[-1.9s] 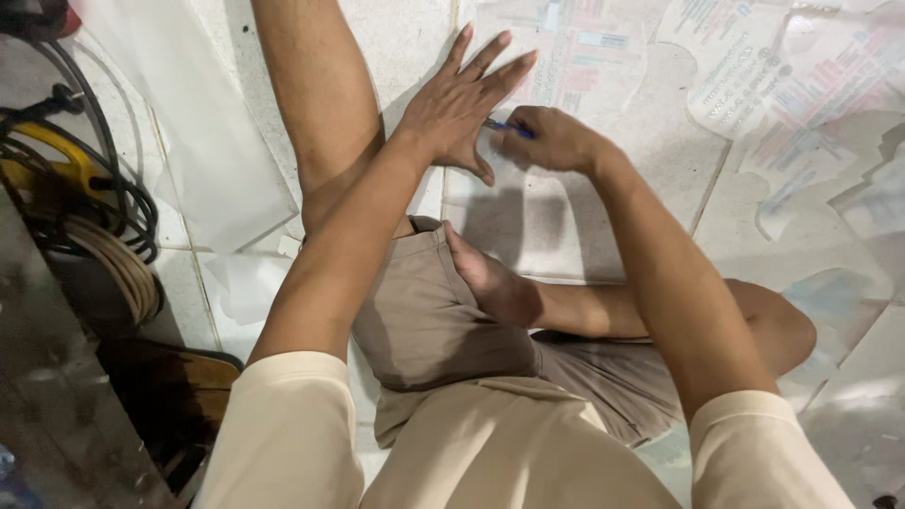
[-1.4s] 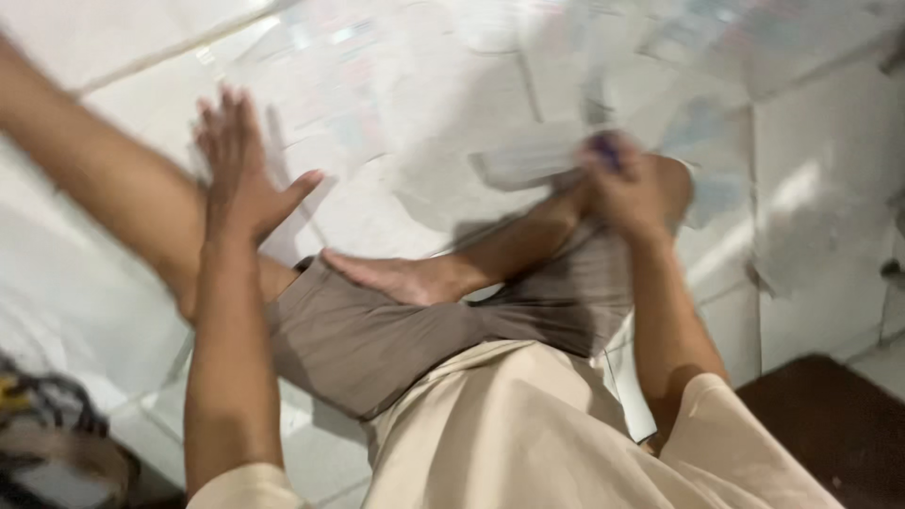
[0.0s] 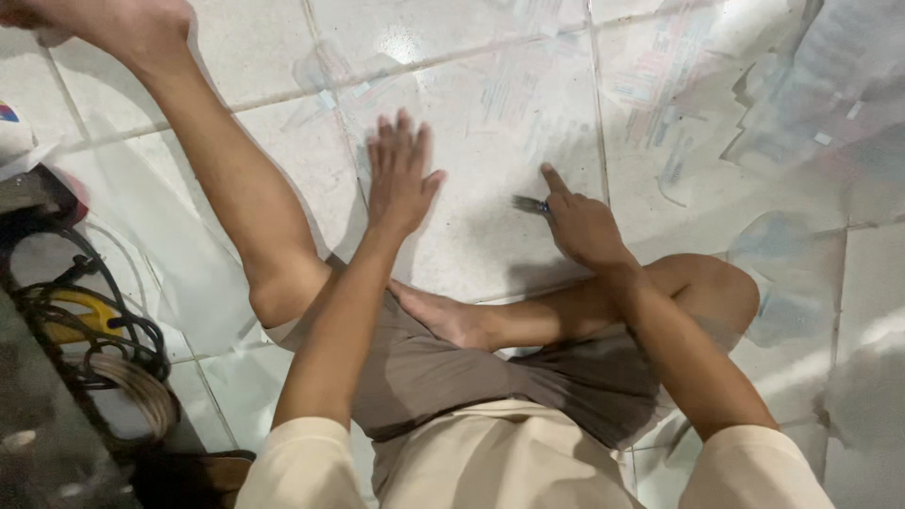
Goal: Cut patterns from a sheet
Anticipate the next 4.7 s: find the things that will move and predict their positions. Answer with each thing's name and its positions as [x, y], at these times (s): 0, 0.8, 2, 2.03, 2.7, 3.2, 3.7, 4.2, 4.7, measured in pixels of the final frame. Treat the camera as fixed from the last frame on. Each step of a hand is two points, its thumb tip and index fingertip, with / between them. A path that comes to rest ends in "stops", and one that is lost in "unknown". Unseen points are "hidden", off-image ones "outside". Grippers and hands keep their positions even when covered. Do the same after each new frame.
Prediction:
blue-handled thread snips: [537, 206] [532, 234] [517, 188] [516, 187] [513, 180] [503, 169] [519, 133] [698, 93] outside
translucent printed pattern piece: [506, 88] [468, 103] [467, 106] [467, 107] [465, 101] [464, 102] [464, 106] [442, 113] [427, 114]
small rounded plastic offcut: hidden hidden hidden hidden hidden hidden [565, 143] [620, 105] [813, 288]
left hand: [444, 171]/[426, 125] [499, 166]/[495, 122] [505, 180]/[492, 119] [505, 180]/[492, 119] [503, 181]/[490, 118] [501, 179]/[489, 118] [494, 180]/[489, 120] [478, 177]/[470, 116] [479, 220]/[481, 172]
right hand: [548, 212]/[558, 208] [538, 231]/[518, 248] [527, 195]/[518, 219] [526, 194]/[517, 218] [523, 183]/[512, 210] [514, 173]/[499, 197] [526, 133]/[507, 146] [675, 97]/[680, 102] [877, 314]/[874, 319]

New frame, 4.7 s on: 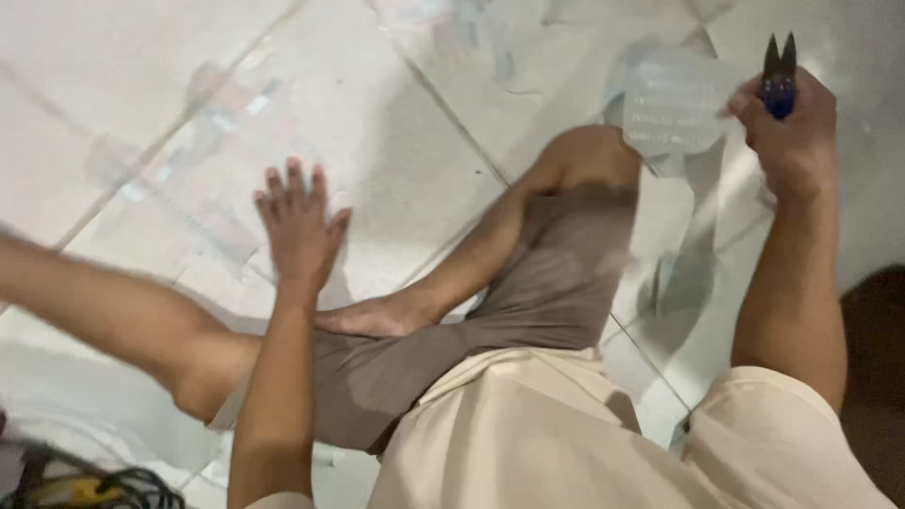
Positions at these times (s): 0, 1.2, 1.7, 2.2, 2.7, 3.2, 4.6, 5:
blue-handled thread snips: [778, 79] [463, 144] [469, 152] [444, 171] [453, 114] [438, 119] [406, 106] [393, 113]
translucent printed pattern piece: [460, 21] [374, 49] [354, 53] [338, 59] [345, 54] [374, 46] [384, 44] [392, 42]
small rounded plastic offcut: [676, 102] [687, 284] stops
left hand: [346, 212]/[318, 167] [444, 174]/[418, 131] [400, 122]/[364, 63] [384, 132]/[339, 79] [399, 124]/[359, 51] [405, 147]/[389, 51] [397, 155]/[406, 58] [395, 158]/[419, 63]
right hand: [740, 96]/[738, 103] [474, 156]/[458, 158] [474, 141]/[463, 169] [452, 168]/[444, 189] [458, 107]/[467, 137] [448, 112]/[456, 138] [406, 98]/[436, 116] [396, 102]/[409, 110]

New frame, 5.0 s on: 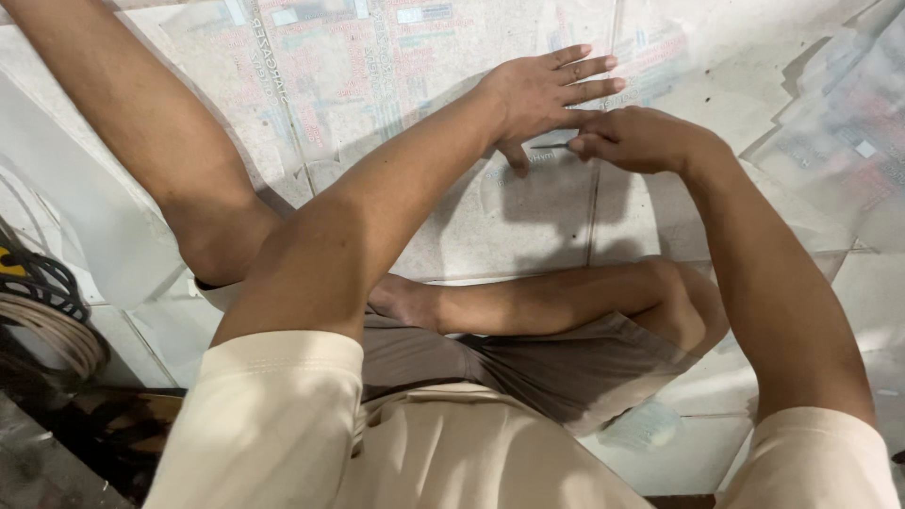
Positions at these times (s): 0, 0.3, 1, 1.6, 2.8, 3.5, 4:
blue-handled thread snips: [559, 146] [549, 148] [545, 151] [519, 175] [721, 102] [510, 86] outside
translucent printed pattern piece: [266, 49] [266, 49] [266, 49] [266, 49] [266, 49] [266, 49] [262, 67]
translucent printed pattern piece: [608, 73] [611, 74] [612, 71] [594, 89] [594, 89] [434, 161] [390, 50]
left hand: [520, 179]/[616, 114] [517, 179]/[615, 115] [545, 139]/[600, 89] [560, 133]/[600, 61] [314, 167]/[287, 138] outside outside
right hand: [573, 144]/[571, 150] [563, 147]/[595, 164] [555, 148]/[581, 170] [519, 194]/[543, 196] [702, 102]/[718, 86] [488, 143]/[500, 135] outside

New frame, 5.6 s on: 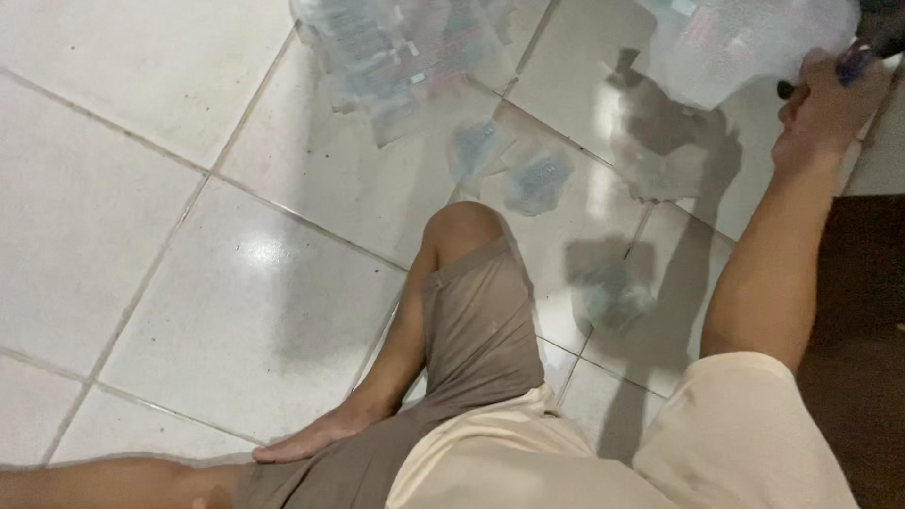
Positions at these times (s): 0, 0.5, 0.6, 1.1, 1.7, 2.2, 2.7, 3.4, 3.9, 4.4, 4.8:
blue-handled thread snips: [853, 62] [797, 231] [814, 233] [785, 74] [741, 54] [525, 195] [517, 289] [530, 233] [524, 212] [523, 198] [528, 178]
translucent printed pattern piece: [735, 35] [873, 408] stops
translucent printed pattern piece: [747, 38] [877, 411] stops
translucent printed pattern piece: [756, 42] [880, 414] stops
large translucent printed sheet: hidden hidden hidden [859, 126] [844, 102] [609, 90] [443, 114] [462, 102] [458, 108] [457, 109] [454, 114]
right hand: [818, 59]/[825, 76] [793, 220]/[784, 229] [792, 229]/[799, 226] [753, 76]/[784, 82] [761, 65]/[768, 62] [541, 199]/[541, 184] [518, 295]/[511, 280] [538, 230]/[518, 244] [531, 221]/[518, 235] [527, 215]/[515, 224] [535, 185]/[521, 202]

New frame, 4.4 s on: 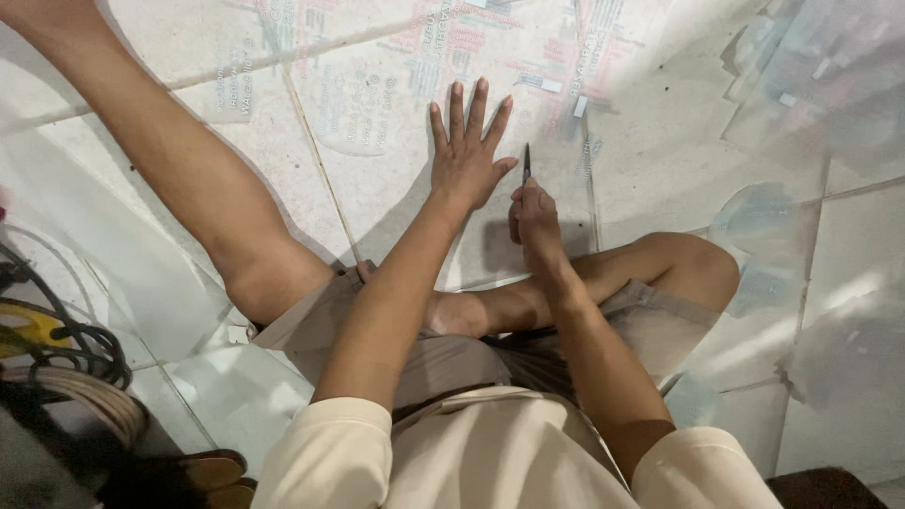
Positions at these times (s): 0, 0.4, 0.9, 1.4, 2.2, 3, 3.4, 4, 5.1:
blue-handled thread snips: [526, 168] [533, 146] [540, 117] [508, 95] [495, 67] [520, 62] [533, 60] [555, 17] outside
large translucent printed sheet: [445, 59] [442, 65] [443, 61] [444, 57] [435, 46] [437, 30] [446, 35] [447, 50] [458, 36]
left hand: [517, 160]/[508, 97] [516, 160]/[508, 98] [515, 160]/[493, 91] [514, 159]/[489, 90] [498, 157]/[491, 103] [464, 115]/[467, 51] [523, 32]/outside [523, 37]/outside [527, 20]/outside
right hand: [530, 187]/[516, 199] [542, 154]/[525, 175] [551, 122]/[560, 155] [516, 98]/[520, 135] [497, 74]/[478, 79] [528, 70]/[507, 83] [538, 67]/[515, 80] [561, 26]/[538, 47] outside

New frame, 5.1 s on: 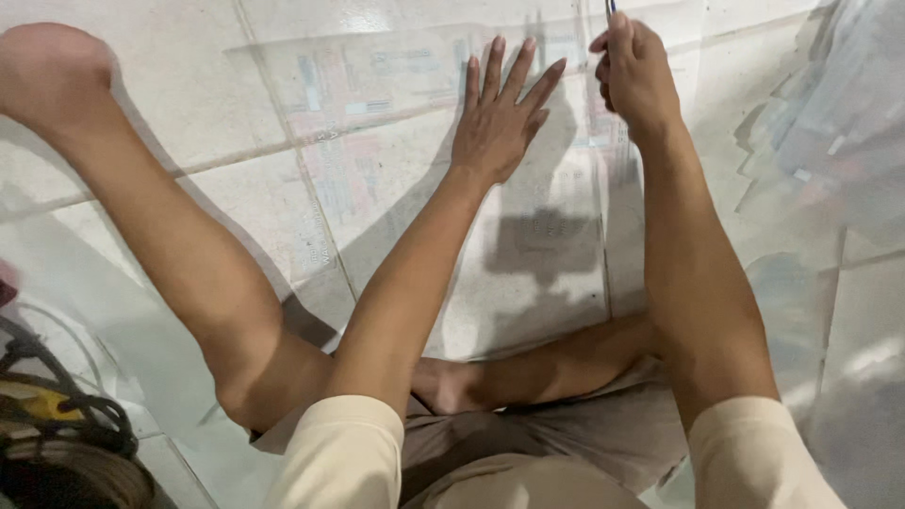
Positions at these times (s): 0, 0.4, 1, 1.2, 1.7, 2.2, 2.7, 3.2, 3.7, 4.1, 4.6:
blue-handled thread snips: [611, 9] [483, 268] [462, 256] [461, 249] [455, 216] [439, 188] [404, 187] [412, 157] [399, 121] [384, 97] [346, 99]
large translucent printed sheet: [474, 120] [486, 135] [463, 155] [463, 153] [453, 144] [447, 140] [448, 141] [446, 137] [442, 130] [435, 128] [431, 132]
left hand: [544, 108]/[560, 63] [398, 218]/[390, 166] [446, 241]/[421, 172] [446, 243]/[421, 172] [447, 241]/[407, 167] [447, 243]/[381, 161] [412, 217]/[381, 161] [444, 242]/[382, 162] [447, 245]/[425, 170] [443, 245]/[422, 172] [438, 246]/[418, 171]
right hand: [620, 13]/[597, 49] [495, 275]/[484, 297] [472, 263]/[468, 291] [471, 259]/[469, 288] [465, 219]/[462, 249] [449, 193]/[472, 214] [417, 190]/[416, 223] [422, 155]/[416, 182] [411, 123]/[420, 158] [402, 100]/[437, 120] [362, 103]/[370, 139]

